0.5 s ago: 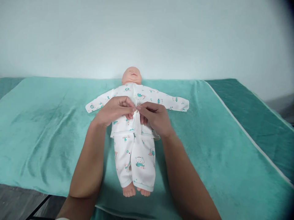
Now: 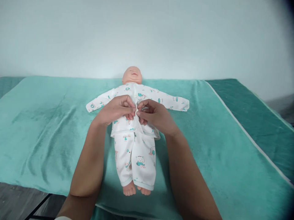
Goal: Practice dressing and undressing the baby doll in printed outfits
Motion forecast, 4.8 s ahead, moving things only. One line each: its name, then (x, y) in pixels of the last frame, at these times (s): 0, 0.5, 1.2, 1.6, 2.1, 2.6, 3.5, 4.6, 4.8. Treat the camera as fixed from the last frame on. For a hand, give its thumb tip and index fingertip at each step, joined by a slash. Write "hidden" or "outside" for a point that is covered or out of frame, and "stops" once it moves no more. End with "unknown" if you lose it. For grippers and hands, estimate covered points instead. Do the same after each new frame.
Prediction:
white printed baby shirt: (136, 101) (136, 102) (134, 105) (133, 107) (135, 107) (134, 107) stops
left hand: (137, 111)/(134, 110) (141, 108)/(134, 106) (132, 91)/(137, 87) (137, 90)/(139, 85) (134, 92)/(137, 85) (132, 91)/(135, 85) (89, 110)/(90, 103) (112, 133)/(115, 128) (109, 143)/(113, 145)
right hand: (135, 113)/(138, 110) (134, 113)/(139, 109) (138, 103)/(137, 97) (135, 102)/(135, 90) unknown

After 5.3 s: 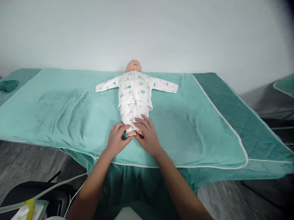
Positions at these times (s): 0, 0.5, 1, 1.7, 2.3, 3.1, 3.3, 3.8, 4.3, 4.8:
left hand: (132, 136)/(130, 127) (123, 131)/(122, 127) (126, 135)/(122, 126) (128, 133)/(128, 131) (124, 137)/(126, 141) (118, 102)/(120, 104) (118, 102)/(119, 107) (120, 95)/(121, 92) (118, 94)/(117, 84) (106, 94)/(102, 86)
right hand: (137, 131)/(132, 125) (129, 132)/(126, 132) (141, 132)/(144, 132) (144, 132)/(147, 134) (146, 134)/(147, 135) (147, 107)/(150, 116) (155, 100)/(153, 105) (148, 96)/(146, 90) (150, 96)/(157, 88) (161, 93)/(172, 88)

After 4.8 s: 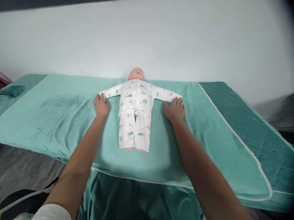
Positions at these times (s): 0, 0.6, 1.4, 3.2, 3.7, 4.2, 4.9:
bundle of cream baby clothes: hidden hidden hidden hidden (37, 200) (53, 177) (124, 117)
left hand: (108, 102)/(104, 94) (100, 101)/(101, 98) (99, 100)/(101, 98) unknown
right hand: (165, 103)/(177, 98) (165, 103)/(177, 98) (178, 98)/(181, 96) outside unknown

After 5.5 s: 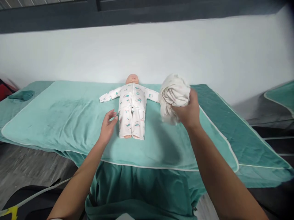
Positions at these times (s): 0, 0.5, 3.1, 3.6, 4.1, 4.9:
bundle of cream baby clothes: (175, 98) (174, 111) stops
left hand: (117, 117)/(115, 111) (124, 100)/(126, 97) unknown
right hand: (170, 105)/(181, 88) (149, 107)/(147, 97) unknown

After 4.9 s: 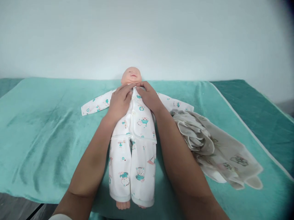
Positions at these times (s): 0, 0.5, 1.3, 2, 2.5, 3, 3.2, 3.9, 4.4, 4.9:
white printed baby shirt: (134, 111) (134, 112) (135, 111) (136, 111) (136, 112) (136, 112) (135, 112) (135, 112) (136, 112) (153, 111)
left hand: (132, 92)/(138, 86) (132, 91)/(139, 85) (133, 100)/(137, 98) (131, 100)/(136, 100) (133, 100)/(136, 98) (135, 114)/(133, 115) (133, 114)/(132, 114) (133, 110)/(133, 113) (134, 110)/(130, 114) (104, 101)/(99, 101)
right hand: (138, 88)/(136, 87) (138, 83)/(139, 86) (143, 86)/(143, 93) (136, 102)/(138, 99) (135, 101)/(138, 100) (141, 98)/(144, 98) (135, 109)/(134, 106) (135, 106)/(135, 104) (136, 105)/(136, 103) (163, 90)/(164, 94)

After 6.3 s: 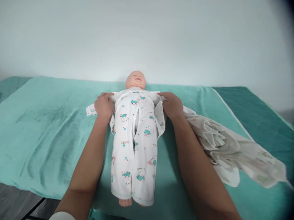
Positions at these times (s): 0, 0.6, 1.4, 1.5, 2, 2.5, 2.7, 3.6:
white printed baby shirt: (158, 113) (157, 115) (159, 116) (159, 116) (159, 118) (160, 118) (114, 121) (114, 120)
left hand: (107, 99)/(113, 95) (113, 100)/(118, 94) (113, 102)/(115, 94) (113, 102)/(115, 95) (113, 102)/(114, 95) (113, 104)/(112, 96) stops
right hand: (163, 102)/(156, 94) (160, 104)/(154, 94) (157, 106)/(152, 96) stops

